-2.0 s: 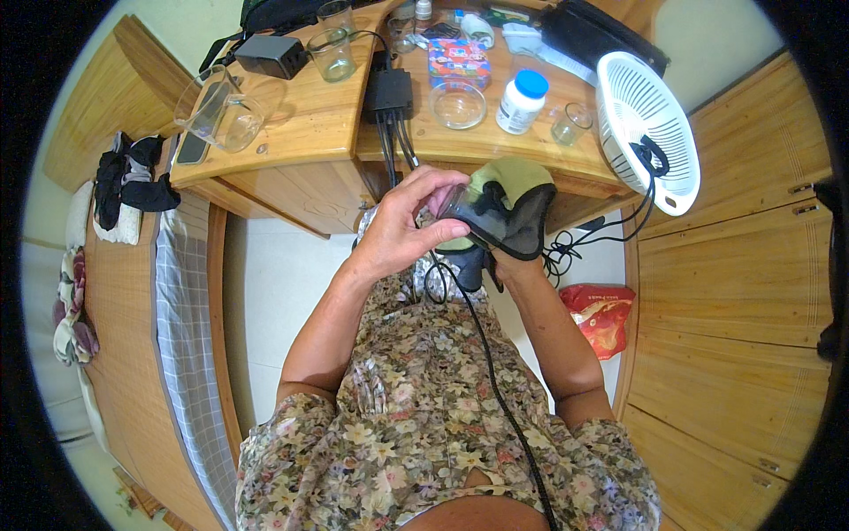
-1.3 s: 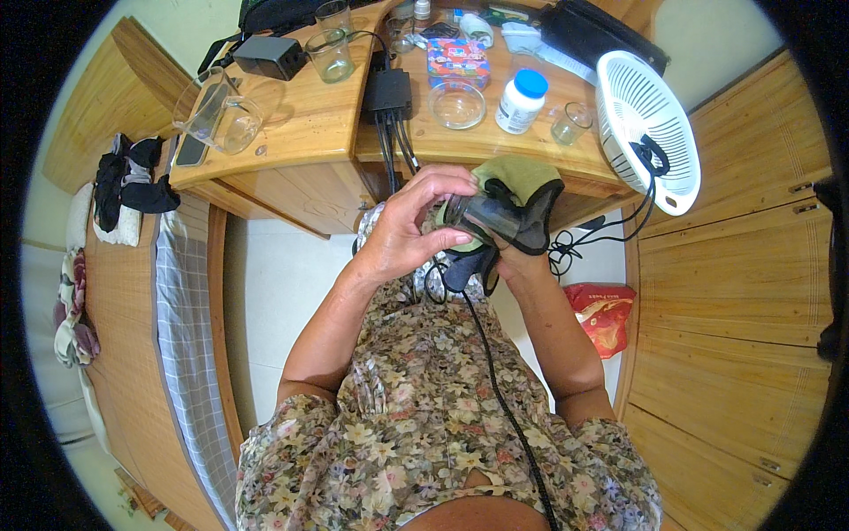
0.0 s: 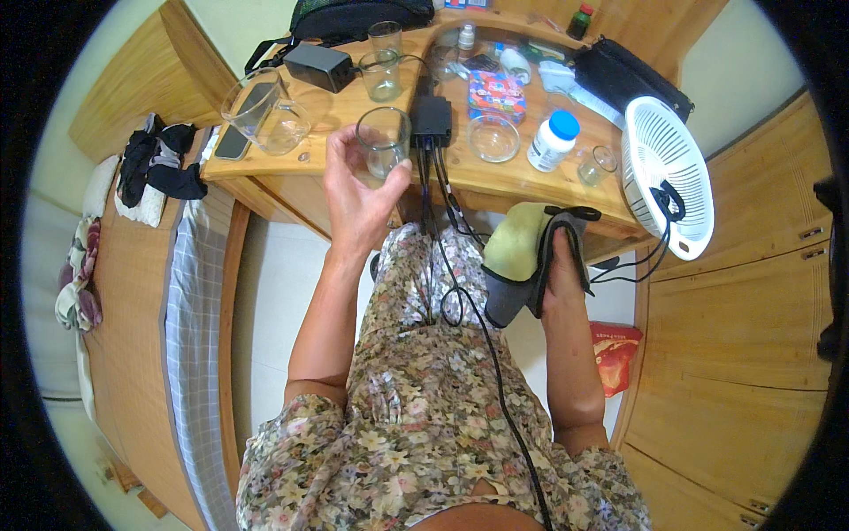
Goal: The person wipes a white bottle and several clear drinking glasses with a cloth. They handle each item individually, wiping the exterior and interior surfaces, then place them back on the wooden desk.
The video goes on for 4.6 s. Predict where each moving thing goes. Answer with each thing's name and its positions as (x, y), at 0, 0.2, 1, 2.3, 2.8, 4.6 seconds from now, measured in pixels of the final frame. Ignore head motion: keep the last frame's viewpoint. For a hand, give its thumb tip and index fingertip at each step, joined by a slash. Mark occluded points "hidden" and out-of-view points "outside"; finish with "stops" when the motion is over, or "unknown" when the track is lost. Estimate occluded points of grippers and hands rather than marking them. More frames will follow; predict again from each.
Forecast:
clear drinking glass: (382, 143) (373, 128) (362, 115) stops
green and gray cloth: (528, 255) (521, 258) (520, 259) (515, 261) (537, 237) (548, 221)
glass mug with sheep print: (269, 114) (269, 114) (269, 114) (252, 121) (482, 168) (490, 239)
left hand: (408, 163)/(374, 132) (393, 141)/(360, 122) (385, 135)/(343, 119) (252, 133)/(256, 129) (382, 169)/(406, 175) (467, 210)/(466, 240)
right hand: (552, 224)/(532, 213) (550, 229)/(531, 216) (548, 242)/(530, 221) (543, 250)/(523, 223) (532, 239)/(523, 205) (517, 220)/(524, 206)

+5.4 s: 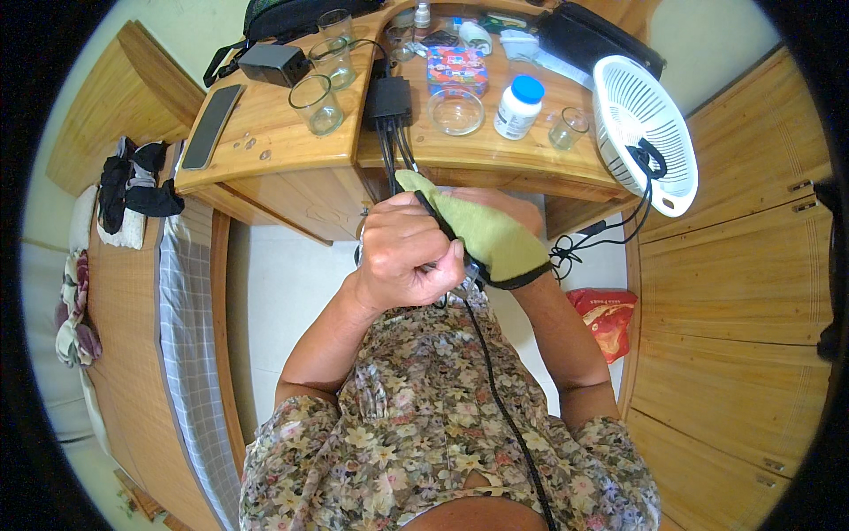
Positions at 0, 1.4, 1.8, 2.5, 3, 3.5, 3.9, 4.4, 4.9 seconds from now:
green and gray cloth: (488, 234) (518, 217) (509, 242) (501, 219) (511, 217) (519, 212) (516, 208) (528, 212) (534, 214)
glass mug with sheep print: hidden (436, 197) (426, 200) (441, 203) (449, 199) (450, 204) stops
left hand: (455, 241)/(424, 262) (442, 222)/(394, 148) (408, 199)/(395, 145) (435, 233)/(398, 139) (430, 215)/(408, 159) (404, 200)/(410, 160) (439, 255)/(420, 148) (405, 196)/(416, 159) (414, 209)/(424, 163)
right hand: (449, 233)/(444, 202) (456, 209)/(450, 197) (454, 251)/(439, 222) (476, 234)/(479, 201) (466, 233)/(474, 216) (479, 225)/(484, 201) (491, 210)/(489, 189) (499, 220)/(494, 200) (485, 226)/(491, 198)

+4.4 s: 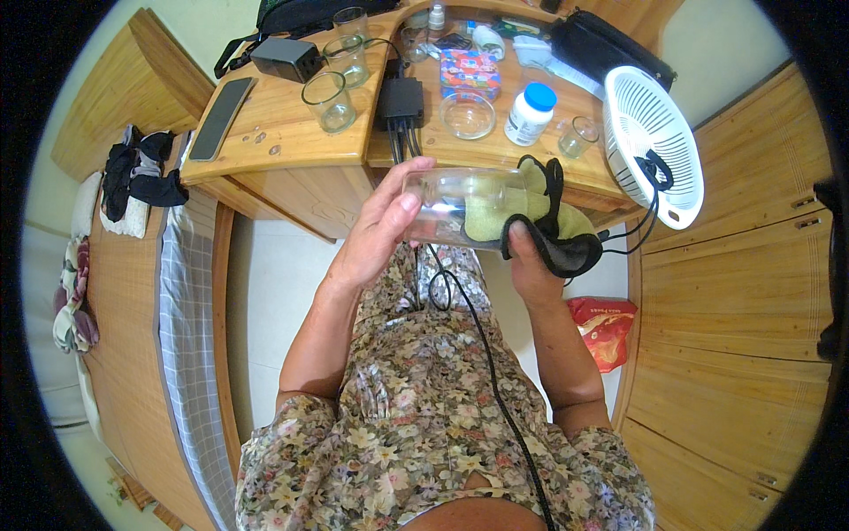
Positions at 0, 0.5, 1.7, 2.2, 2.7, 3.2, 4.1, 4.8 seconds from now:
green and gray cloth: (537, 219) (543, 221) (538, 221) (538, 216) (524, 227) (558, 223) (545, 233) (528, 223)
glass mug with sheep print: (464, 207) (465, 208) (465, 206) (465, 209) (445, 242) (245, 137) (251, 111) (255, 110)
left hand: (416, 197)/(427, 160) (425, 211)/(435, 165) (424, 206)/(427, 164) (452, 255)/(437, 163) (416, 219)/(415, 217) (195, 159)/(217, 144) (207, 138)/(225, 128) (214, 141)/(232, 130)
right hand: (508, 226)/(503, 206) (493, 231)/(501, 203) (497, 230)/(505, 199) (518, 215)/(511, 196) (478, 239)/(496, 205) (628, 231)/(587, 190) (613, 240)/(577, 203) (590, 231)/(554, 200)

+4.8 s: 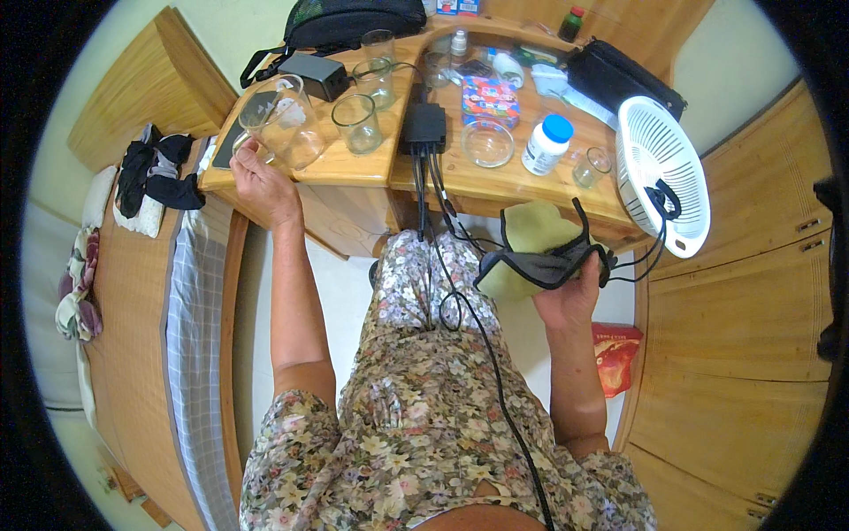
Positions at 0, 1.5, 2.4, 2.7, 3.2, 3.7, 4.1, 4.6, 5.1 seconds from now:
green and gray cloth: (541, 250) (556, 250) (557, 212) (549, 216) (528, 225) (503, 226) (475, 250) (486, 261) (502, 255)
round clear glass lid: (488, 143) (485, 152) (516, 221) (513, 225) (490, 226) (470, 228) (455, 244) (466, 254) (472, 239)
left hand: (242, 149)/(259, 141) (486, 173)/(487, 160) (488, 228)/(502, 230) (488, 210)/(507, 214) (470, 205)/(494, 211) (442, 201)/(475, 200) (450, 197)/(485, 204) (465, 214)/(494, 211) (504, 253)/(488, 201)
right hand: (599, 258)/(566, 228) (583, 256)/(574, 231) (555, 202)/(537, 192) (568, 187)/(550, 185) (534, 208)/(526, 200) (501, 245)/(520, 203) (480, 253)/(477, 226) (477, 266)/(472, 250) (504, 227)/(492, 217)

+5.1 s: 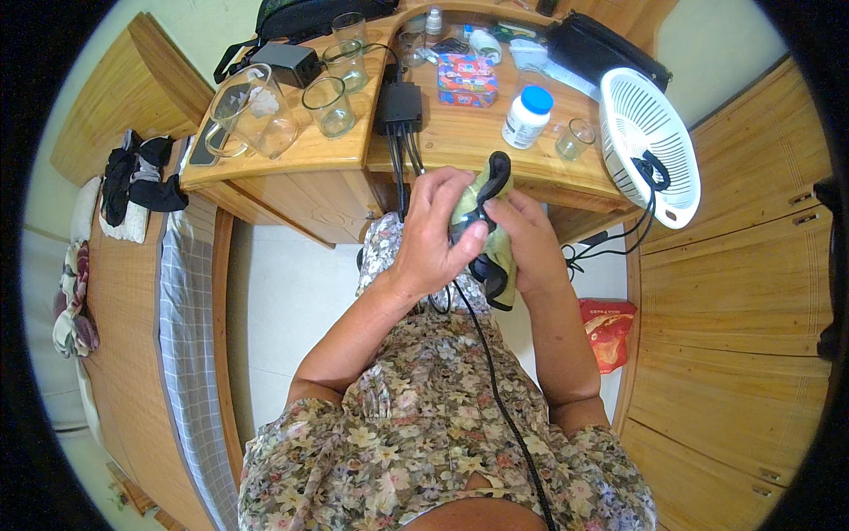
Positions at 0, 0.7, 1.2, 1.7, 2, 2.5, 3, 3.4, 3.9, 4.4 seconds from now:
green and gray cloth: (486, 232) (503, 207) (470, 208) (493, 212) (481, 236) (489, 230) (505, 214) (483, 205) (499, 211) (499, 200)
round clear glass lid: (452, 217) (461, 196) (462, 191) (463, 186) (461, 180) (476, 200) (456, 190) (462, 211) (465, 204) (460, 200)
left hand: (486, 230)/(467, 177) (420, 179)/(434, 179) (457, 191)/(440, 188) (463, 206)/(441, 197) (476, 214)/(463, 208) (477, 241)/(499, 193) (464, 238)/(439, 145) (483, 256)/(469, 168) (473, 241)/(479, 168) (473, 238)/(463, 165)
right hand: (486, 204)/(473, 194) (516, 180)/(508, 168) (462, 216)/(475, 168) (524, 174)/(485, 169) (508, 189)/(470, 189) (478, 209)/(477, 190) (516, 179)/(504, 178) (472, 208)/(480, 189) (482, 202)/(477, 180) (488, 195)/(480, 181)

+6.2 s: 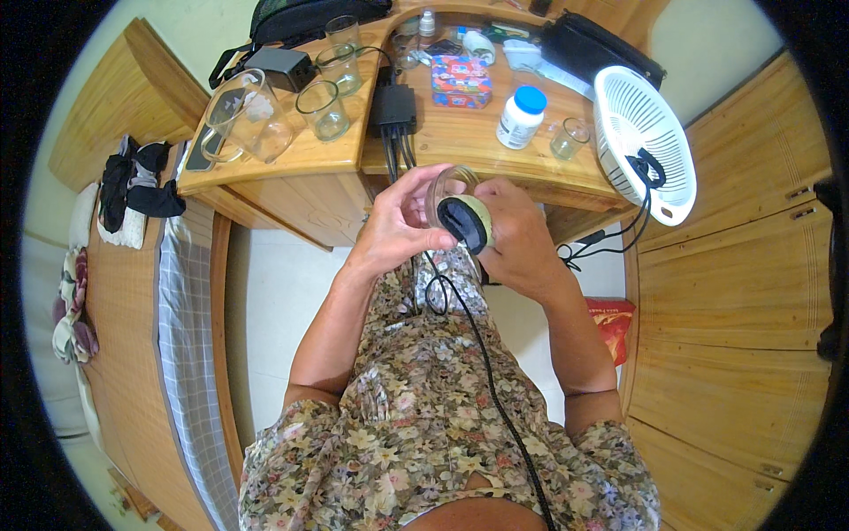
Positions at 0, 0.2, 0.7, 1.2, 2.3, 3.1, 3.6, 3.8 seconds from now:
green and gray cloth: (468, 222) (486, 223) (509, 200) (489, 230) (489, 233) (507, 202) (527, 191) (492, 194)
left hand: (456, 244)/(449, 166) (453, 244)/(448, 161) (436, 239)/(449, 157) (429, 228)/(447, 154) (468, 250)/(454, 158) (463, 250)/(455, 161) (458, 232)/(443, 157) (474, 239)/(448, 161)
right hand: (475, 237)/(467, 202) (480, 235)/(480, 198) (484, 199)/(487, 179) (489, 189)/(482, 174) (467, 208)/(468, 183) (472, 205)/(484, 180) (491, 187)/(503, 175) (475, 205)/(473, 186)

